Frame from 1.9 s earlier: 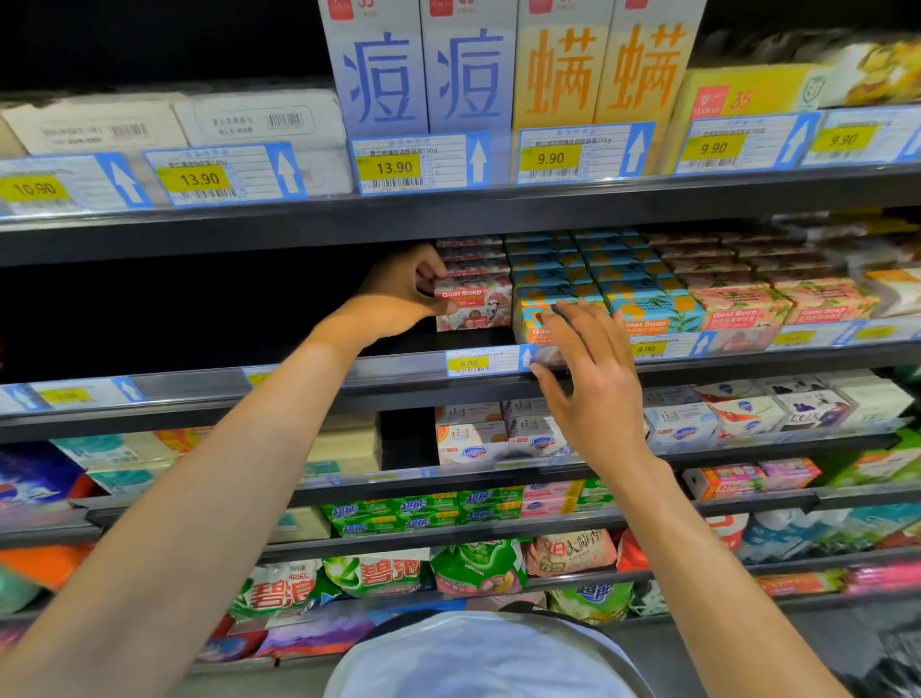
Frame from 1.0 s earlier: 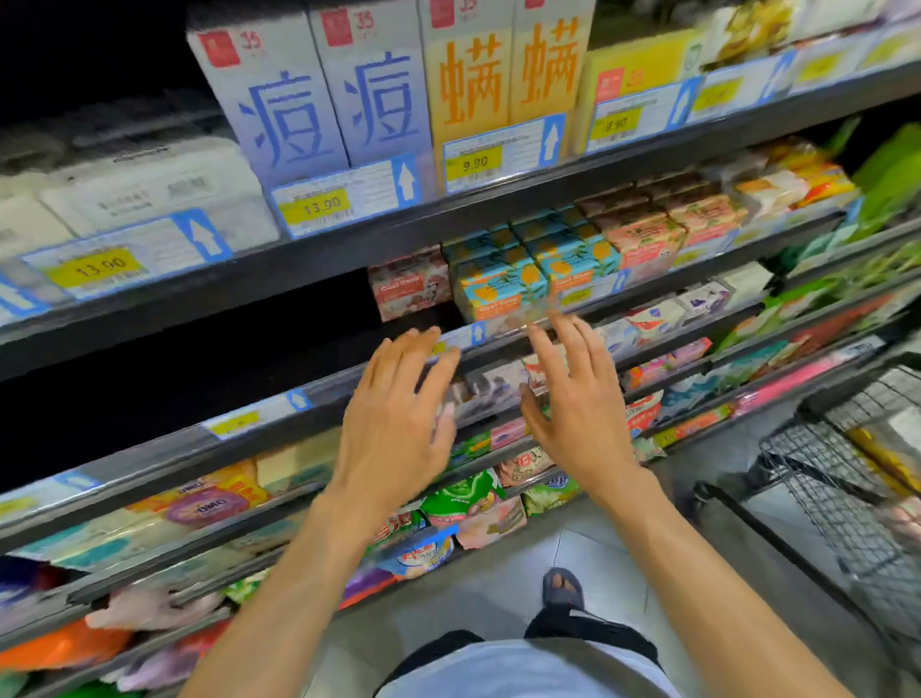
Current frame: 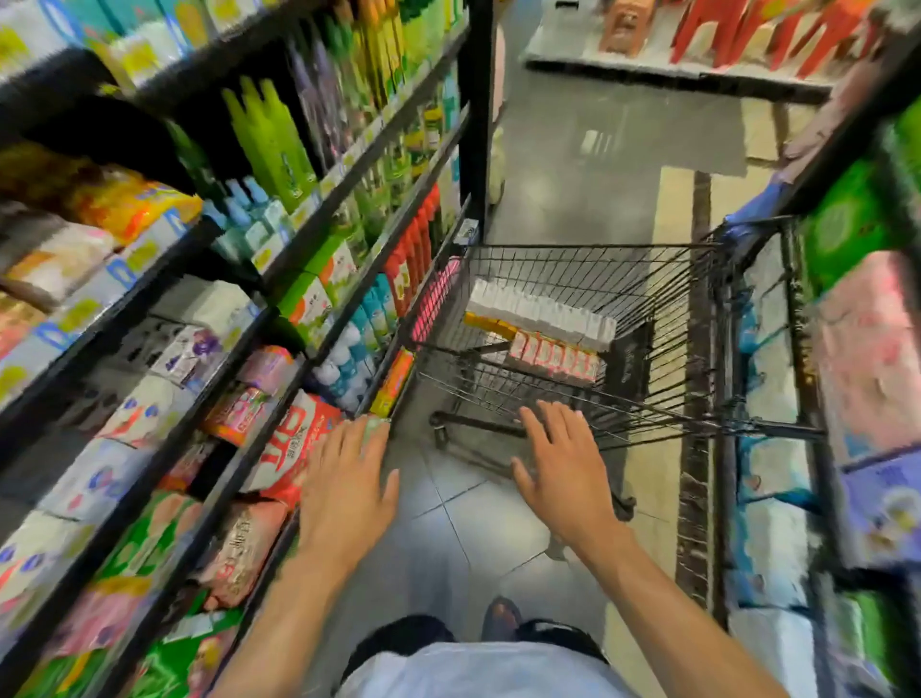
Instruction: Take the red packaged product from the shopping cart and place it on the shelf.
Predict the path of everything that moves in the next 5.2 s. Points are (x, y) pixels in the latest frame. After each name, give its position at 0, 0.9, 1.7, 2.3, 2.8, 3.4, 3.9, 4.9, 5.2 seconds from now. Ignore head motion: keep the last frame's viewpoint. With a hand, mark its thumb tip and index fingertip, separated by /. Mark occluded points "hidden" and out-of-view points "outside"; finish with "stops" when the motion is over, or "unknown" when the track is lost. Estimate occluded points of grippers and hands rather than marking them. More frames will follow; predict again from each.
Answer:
red Goat Soap box: (518, 347) (518, 347) (518, 347) (516, 348) (515, 343) (485, 300) (437, 268) (295, 428) (170, 601)
red Goat Soap box: (531, 351) (531, 351) (531, 351) (530, 351) (529, 354) (522, 309) (497, 253) (376, 328) (280, 451)
left hand: (392, 477)/(380, 431) (503, 314)/(501, 288) (514, 327)/(500, 320) (525, 352)/(513, 351) (520, 349)/(518, 346) (489, 304)/(480, 298) (436, 258)/(434, 266) (279, 426)/(277, 429) (169, 607)/(149, 605)
right hand: (514, 459)/(528, 411) (564, 324)/(586, 302) (535, 345)/(549, 327) (527, 361)/(536, 343) (525, 362)/(535, 345) (510, 326)/(525, 298) (503, 256)/(492, 247) (371, 320)/(362, 326) (287, 461)/(273, 443)

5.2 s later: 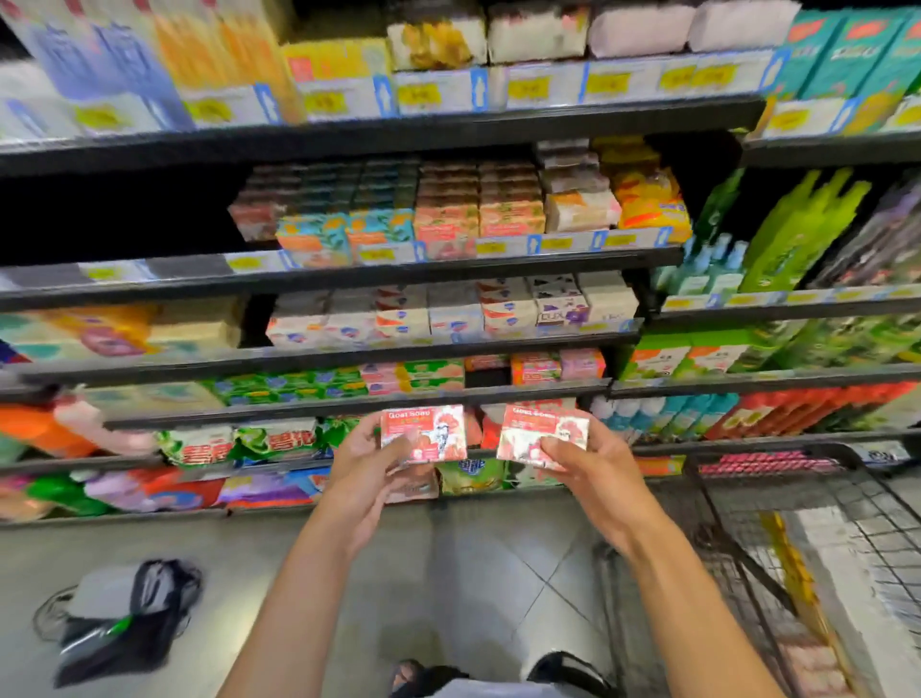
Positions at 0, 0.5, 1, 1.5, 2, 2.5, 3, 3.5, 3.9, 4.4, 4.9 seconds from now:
red Goat Soap box: (423, 433) (262, 407) (222, 312) (198, 227) (230, 223) (252, 233) (259, 231) (223, 208) stops
red Goat Soap box: (544, 436) (394, 406) (340, 318) (317, 286) (298, 279) (300, 282) (291, 280) (258, 257) (215, 224) (241, 232) (243, 235)
left hand: (422, 437)/(413, 419) (265, 414)/(258, 391) (226, 322)/(215, 296) (203, 241)/(187, 205) (231, 233)/(220, 200) (250, 241)/(241, 213) (253, 237)/(242, 208) (225, 251)/(235, 222) (203, 242)/(195, 203) (227, 246)/(226, 216) (229, 248)/(228, 224)
right hand: (541, 448)/(545, 425) (390, 406)/(405, 386) (338, 323)/(354, 300) (314, 297)/(334, 262) (296, 290)/(317, 257) (296, 290)/(316, 259) (289, 291)/(309, 259) (267, 265)/(281, 231) (284, 232)/(287, 211) (299, 252)/(302, 221) (297, 250)/(302, 221)

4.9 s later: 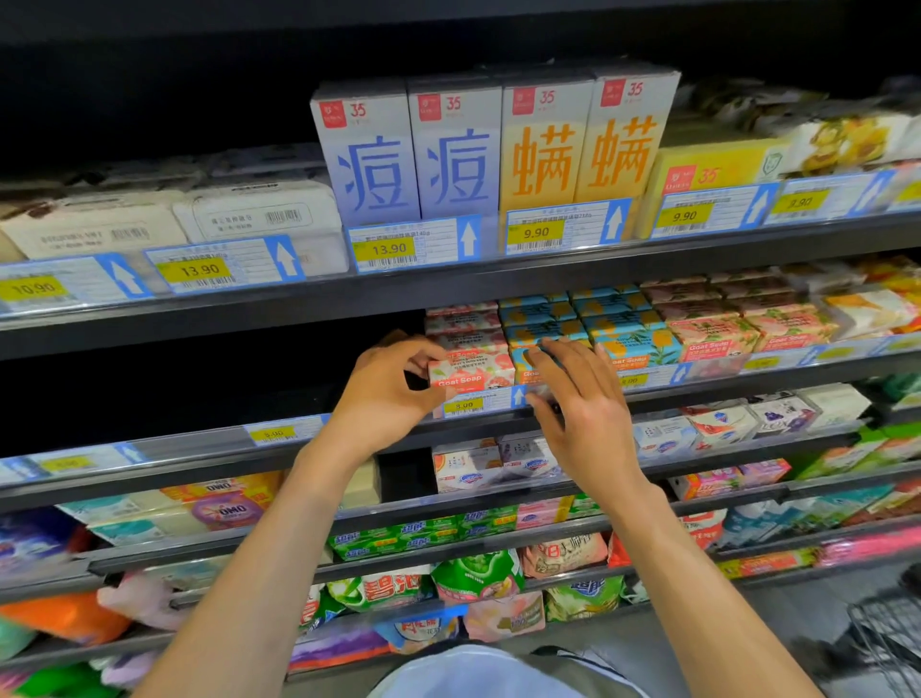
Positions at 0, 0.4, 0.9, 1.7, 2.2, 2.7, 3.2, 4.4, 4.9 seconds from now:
left hand: (451, 389)/(449, 359) (454, 384)/(452, 362) (450, 416)/(452, 378) outside outside outside outside outside outside
right hand: (535, 386)/(540, 349) (535, 386)/(538, 351) (571, 446)/(582, 393) outside outside outside outside outside outside

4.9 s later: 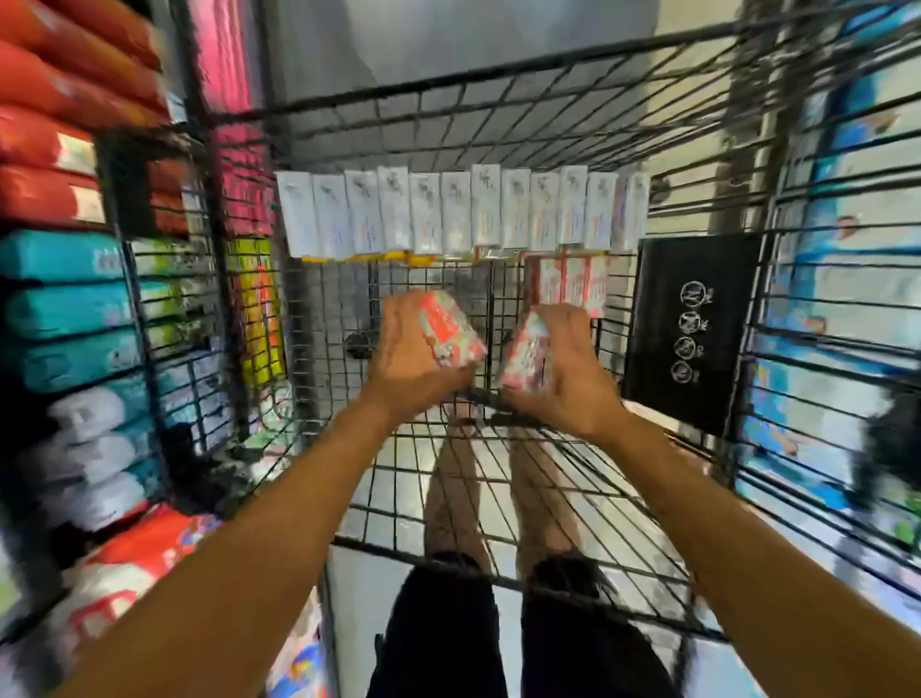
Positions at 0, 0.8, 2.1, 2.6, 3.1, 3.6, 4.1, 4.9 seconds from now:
red Goat Soap box: (450, 330) outside outside outside outside outside outside outside
red Goat Soap box: (527, 353) outside outside outside outside outside outside outside
left hand: (477, 367)/(437, 298) outside/(174, 598) outside outside outside outside outside outside
right hand: (505, 392)/(530, 308) outside/(436, 572) outside outside outside unknown

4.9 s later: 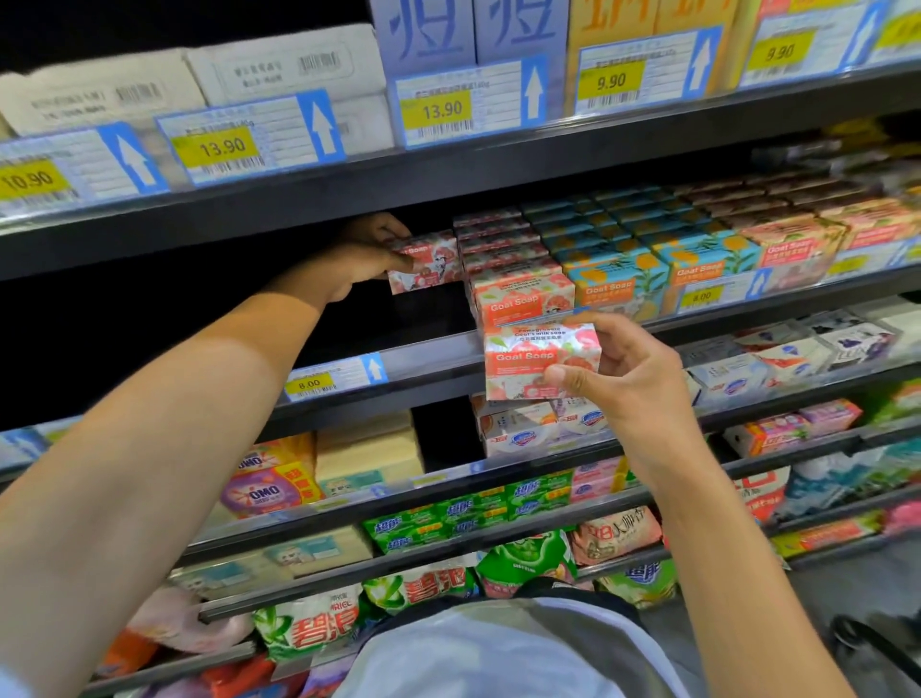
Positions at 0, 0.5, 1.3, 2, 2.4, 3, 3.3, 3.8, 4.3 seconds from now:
red Goat Soap box: (424, 262) (424, 265) (422, 254) (421, 243) (421, 243) (421, 243) hidden hidden hidden
red Goat Soap box: (541, 361) (538, 352) (405, 278) (419, 284) (424, 277) (424, 277) (424, 270) (424, 270) hidden
left hand: (418, 273)/(410, 242) (416, 269)/(404, 223) (375, 282)/(375, 239) (395, 291)/(395, 261) (406, 283)/(403, 260) (407, 292)/(405, 243) (425, 332)/(414, 284) (667, 508)/(657, 445) outside
right hand: (548, 375)/(565, 327) (548, 362)/(563, 313) (514, 290)/(519, 254) (491, 330)/(499, 283) (492, 330)/(499, 282) (496, 331)/(502, 278) (537, 352)/(556, 292) (825, 523)/(867, 458) outside

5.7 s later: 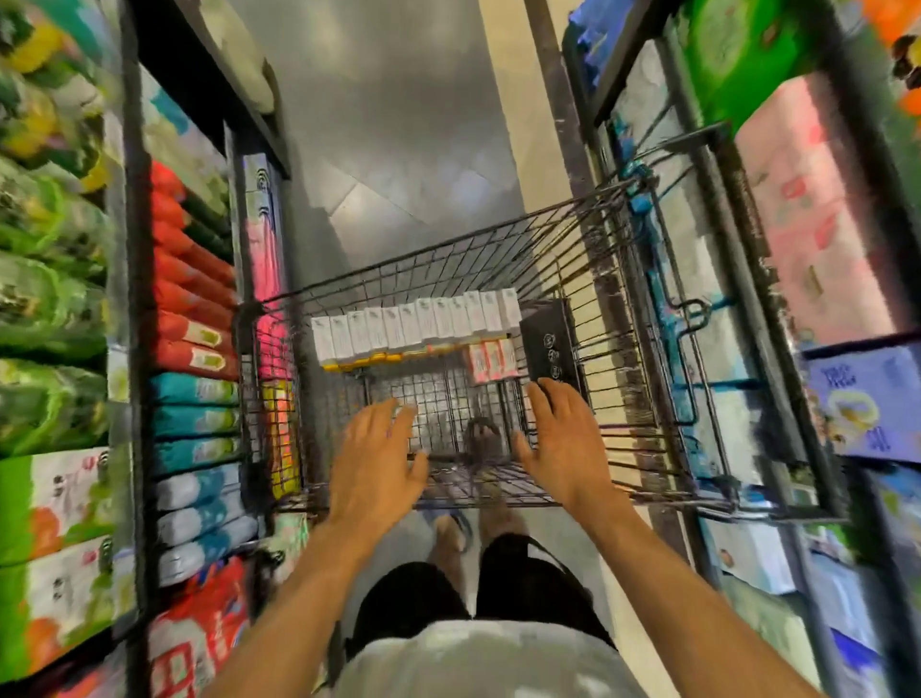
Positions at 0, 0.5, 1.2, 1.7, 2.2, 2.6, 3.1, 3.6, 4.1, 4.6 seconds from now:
red Goat Soap box: (478, 363) (478, 363) (478, 363) (479, 367) (454, 374) (411, 389) (320, 464) outside outside outside
red Goat Soap box: (494, 360) (494, 360) (494, 360) (493, 367) (488, 381) (471, 384) (441, 398) (327, 677) outside outside
left hand: (423, 453)/(407, 408) (457, 387)/(442, 366) (481, 383)/(467, 348) (480, 392)/(466, 350) (470, 392)/(447, 359) (432, 398)/(396, 372) (327, 458)/(301, 454) outside outside outside
right hand: (516, 429)/(536, 386) (502, 383)/(506, 349) (488, 368)/(490, 351) (494, 372)/(495, 341) (481, 392)/(493, 358) (469, 404)/(480, 364) (446, 407)/(410, 388) outside/(311, 669) outside outside

